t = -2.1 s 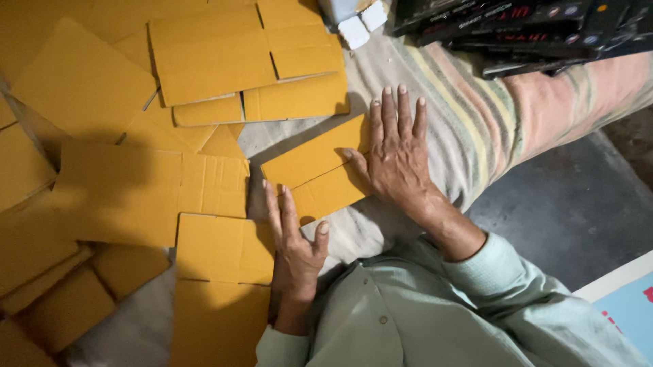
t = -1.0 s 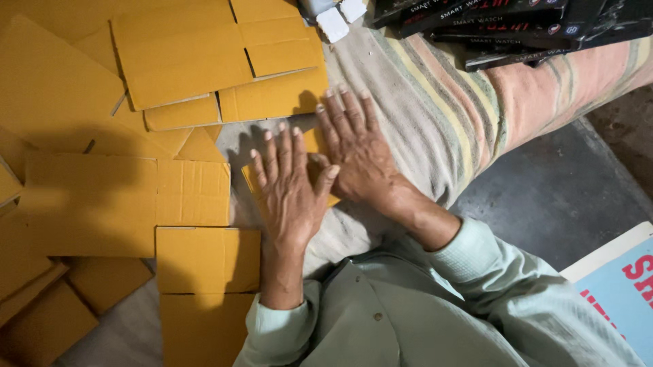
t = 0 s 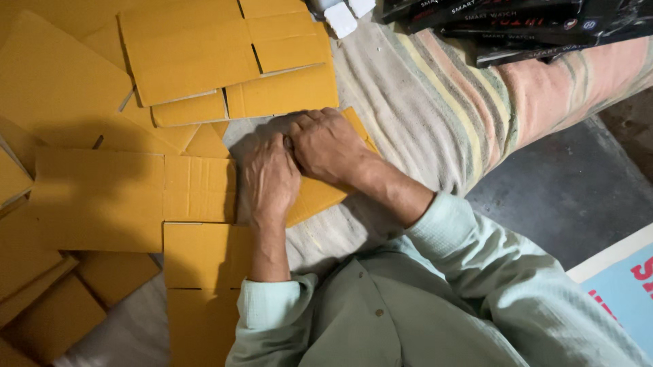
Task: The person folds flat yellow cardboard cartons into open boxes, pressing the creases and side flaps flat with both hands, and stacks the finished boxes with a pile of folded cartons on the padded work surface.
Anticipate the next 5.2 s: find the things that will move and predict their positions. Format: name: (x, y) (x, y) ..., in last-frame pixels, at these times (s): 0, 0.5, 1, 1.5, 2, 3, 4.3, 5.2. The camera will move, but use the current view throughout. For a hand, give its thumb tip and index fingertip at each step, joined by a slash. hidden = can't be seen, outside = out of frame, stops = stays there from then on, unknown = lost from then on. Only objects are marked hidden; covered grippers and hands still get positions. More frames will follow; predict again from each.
left hand: (290, 144)/(284, 141) (295, 141)/(287, 150) (284, 139)/(277, 151) (276, 147)/(268, 139) (285, 156)/(270, 142) (310, 178)/(271, 152) (293, 181)/(266, 153) (325, 221)/(299, 169)
right hand: (280, 145)/(292, 132) (294, 141)/(306, 134) (309, 124)/(322, 119) (323, 125)/(335, 95) (323, 133)/(333, 104) (316, 164)/(335, 108) (333, 157)/(328, 114) (325, 203)/(305, 157)

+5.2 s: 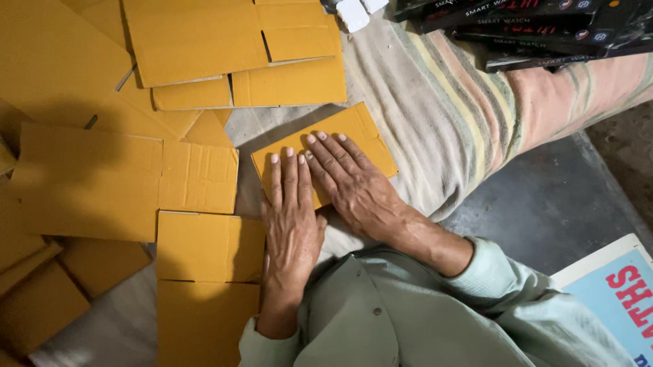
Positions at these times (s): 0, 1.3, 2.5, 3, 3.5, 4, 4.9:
left hand: (323, 217)/(300, 163) (322, 204)/(281, 166) (280, 160)/(253, 136) (277, 157)/(253, 135) (277, 156)/(253, 135) (277, 131)/(270, 142) (289, 128)/(284, 140)
right hand: (326, 199)/(309, 151) (349, 185)/(349, 133) (335, 124)/(348, 80) (341, 122)/(354, 82) (335, 116)/(348, 81) (313, 117)/(326, 109) (284, 129)/(302, 121)

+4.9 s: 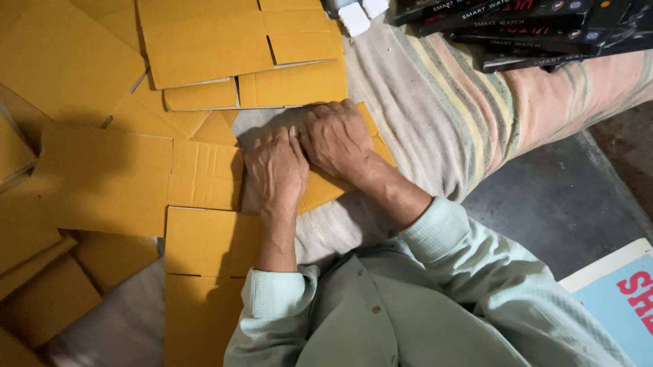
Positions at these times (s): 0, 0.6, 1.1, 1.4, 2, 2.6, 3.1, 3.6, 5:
yellow cardboard box: (320, 162) (320, 164) (319, 163) (319, 164) (324, 163) (324, 164) (323, 164) (324, 165) (224, 195)
left hand: (294, 128)/(288, 140) (288, 136)/(283, 141) (298, 153)/(277, 129) (312, 165)/(271, 138) (298, 162)/(273, 136) (306, 167)/(273, 142) (299, 163)/(275, 141) (302, 165)/(264, 144) (314, 176)/(304, 165)
right hand: (288, 129)/(306, 121) (318, 124)/(331, 110) (335, 133)/(334, 96) (319, 157)/(339, 105) (340, 139)/(341, 102) (341, 142)/(341, 108) (327, 153)/(344, 108) (349, 144)/(346, 107) (287, 179)/(281, 154)

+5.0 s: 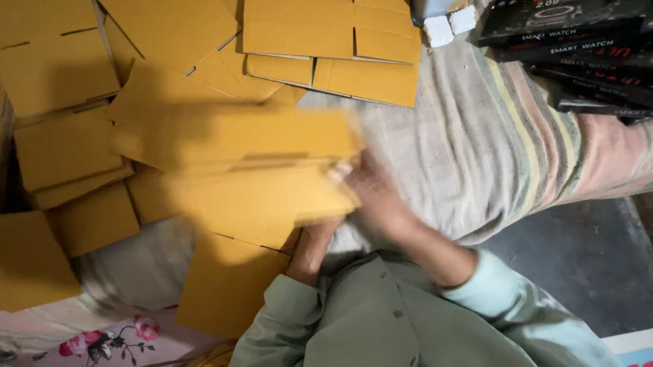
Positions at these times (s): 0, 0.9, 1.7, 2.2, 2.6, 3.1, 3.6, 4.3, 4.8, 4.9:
yellow cardboard box: (233, 277) (230, 208) (370, 130) (374, 136) (374, 124) (384, 122) (376, 125) (369, 125) (372, 132) (371, 132)
left hand: (356, 171)/(349, 158) (355, 173)/(344, 151) (241, 172)/(280, 159) (275, 172)/(278, 143) (246, 168)/(266, 95) (367, 129)/(356, 98) (373, 139)/(358, 80) (333, 164)/(320, 132) (326, 154)/(283, 110) (329, 152)/(285, 110)
right hand: (336, 164)/(333, 141) (265, 175)/(269, 167) (467, 107)/(447, 86) (467, 90)/(420, 65) (480, 137)/(454, 59) (444, 206)/(476, 126) (396, 190)/(404, 138) (425, 167)/(404, 138) (430, 148)/(452, 81) (429, 148)/(451, 76)

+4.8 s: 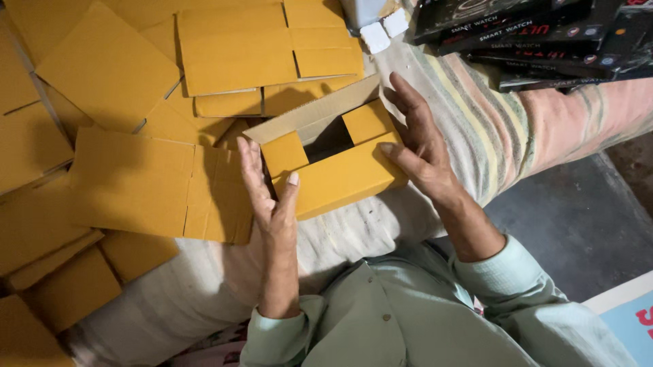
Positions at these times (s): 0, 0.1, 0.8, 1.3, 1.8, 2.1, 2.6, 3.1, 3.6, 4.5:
yellow cardboard box: (326, 151) (326, 150) (333, 159) (329, 163) (333, 160) (333, 162) (332, 163) stops
left hand: (292, 176)/(241, 143) (294, 174)/(243, 142) (258, 194)/(253, 144) (286, 183)/(260, 143) (357, 142)/(340, 102) (302, 134)/(292, 130) (350, 134)/(333, 105) (349, 127)/(331, 115) (308, 143)/(297, 132) (310, 155)/(303, 135)
right hand: (388, 152)/(394, 85) (388, 152)/(392, 81) (295, 181)/(306, 124) (335, 140)/(348, 90) (361, 134)/(365, 91) (365, 139)/(360, 96) (359, 136)/(360, 98) (360, 136)/(362, 99) (368, 139)/(357, 100) (315, 148)/(318, 124)

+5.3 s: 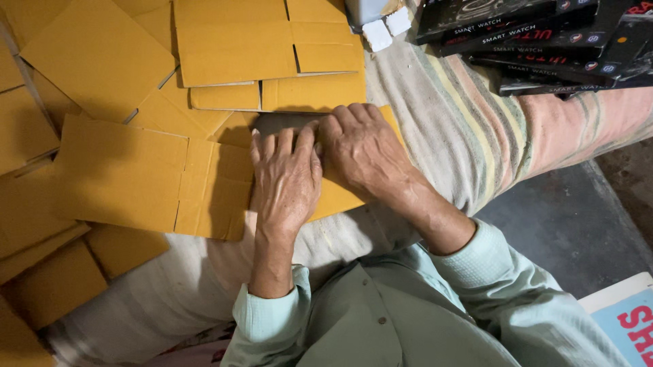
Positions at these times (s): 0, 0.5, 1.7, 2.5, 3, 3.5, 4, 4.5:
left hand: (317, 154)/(310, 126) (324, 156)/(314, 130) (306, 155)/(290, 121) (353, 213)/(328, 160) (328, 218)/(292, 161) (341, 213)/(298, 158) (357, 212)/(309, 155) (331, 220)/(289, 159)
right hand: (327, 150)/(331, 127) (329, 150)/(337, 129) (362, 128)/(367, 90) (349, 188)/(334, 135) (365, 189)/(361, 128) (350, 213)/(361, 134) (337, 210)/(356, 132) (382, 200)/(376, 128)

